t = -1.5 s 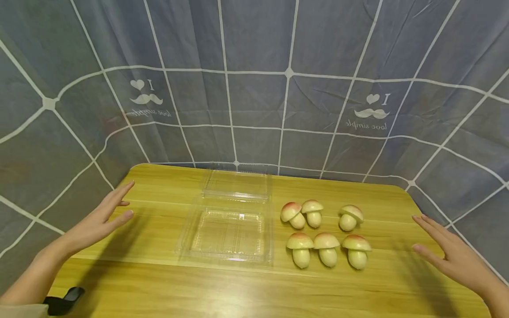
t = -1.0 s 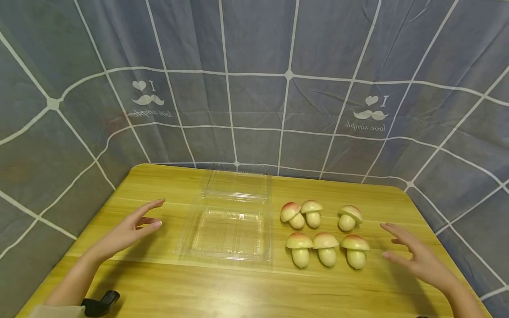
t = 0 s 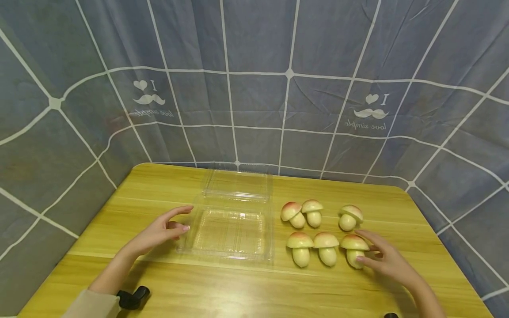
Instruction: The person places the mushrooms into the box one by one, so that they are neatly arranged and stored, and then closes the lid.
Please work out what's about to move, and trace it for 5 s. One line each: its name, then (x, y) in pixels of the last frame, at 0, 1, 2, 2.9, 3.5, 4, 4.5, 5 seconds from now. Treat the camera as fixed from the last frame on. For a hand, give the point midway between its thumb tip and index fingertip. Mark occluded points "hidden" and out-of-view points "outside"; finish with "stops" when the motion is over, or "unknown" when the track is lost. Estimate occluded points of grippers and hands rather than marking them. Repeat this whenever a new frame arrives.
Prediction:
red-tipped cream toy mushroom: (355, 250) (353, 248) (353, 248) (357, 240) (352, 235) (344, 228) (328, 223) (311, 216)
right hand: (354, 245) (352, 245) (354, 244) (358, 237) (354, 232) (344, 225) (329, 219) (310, 214)

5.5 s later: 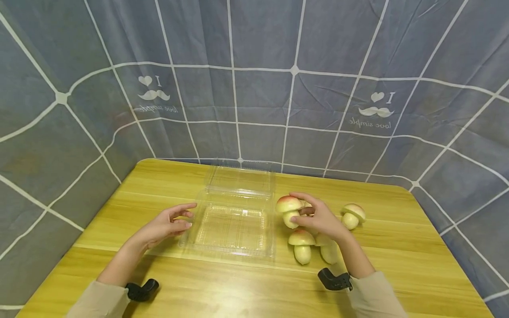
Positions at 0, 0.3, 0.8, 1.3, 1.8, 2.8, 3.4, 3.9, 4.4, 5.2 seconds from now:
red-tipped cream toy mushroom: (289, 210) (273, 209) (253, 209) (229, 212) (217, 212) stops
right hand: (288, 207) (271, 206) (250, 205) (226, 208) (213, 208) (209, 209) (208, 208) (209, 208) (212, 207) (223, 212)

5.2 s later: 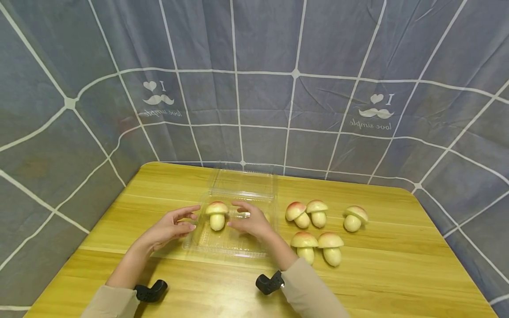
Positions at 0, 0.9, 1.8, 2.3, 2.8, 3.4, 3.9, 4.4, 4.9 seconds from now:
right hand: (226, 213) (240, 215) (271, 217) (297, 222) (318, 225) (335, 231) (341, 238) (336, 242) (332, 243)

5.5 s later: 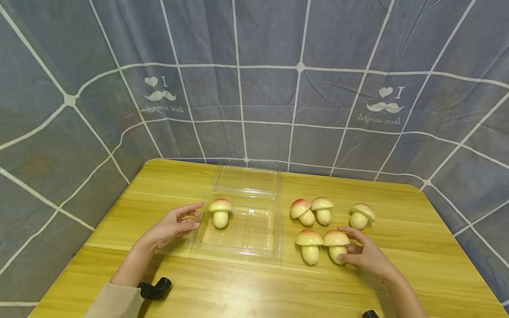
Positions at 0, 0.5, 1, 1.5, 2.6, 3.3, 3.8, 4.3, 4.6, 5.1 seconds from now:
red-tipped cream toy mushroom: (336, 246) (337, 245) (340, 240) (334, 234) (300, 222) (288, 219) (277, 217) (265, 218) (256, 217) (245, 217)
right hand: (337, 243) (338, 241) (341, 237) (336, 232) (299, 219) (287, 216) (275, 215) (263, 215) (253, 214) (243, 215)

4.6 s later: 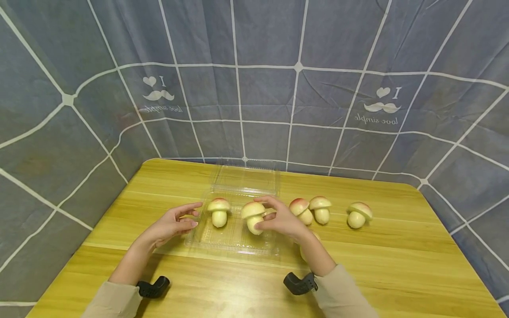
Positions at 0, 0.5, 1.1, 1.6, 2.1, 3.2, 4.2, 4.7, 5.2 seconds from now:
red-tipped cream toy mushroom: (254, 216) (243, 217) (241, 215) stops
right hand: (252, 214) (241, 215) (238, 213) (237, 212) (237, 209) (237, 208) (242, 206) (246, 206) (252, 207)

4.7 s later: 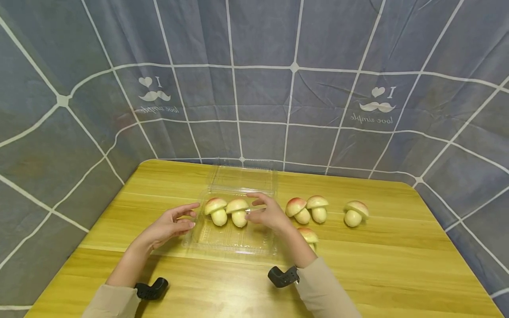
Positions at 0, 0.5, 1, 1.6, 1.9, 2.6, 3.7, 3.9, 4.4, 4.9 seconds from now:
right hand: (243, 206) (249, 207) (260, 209) (283, 217) (295, 221) (311, 231) (305, 241) stops

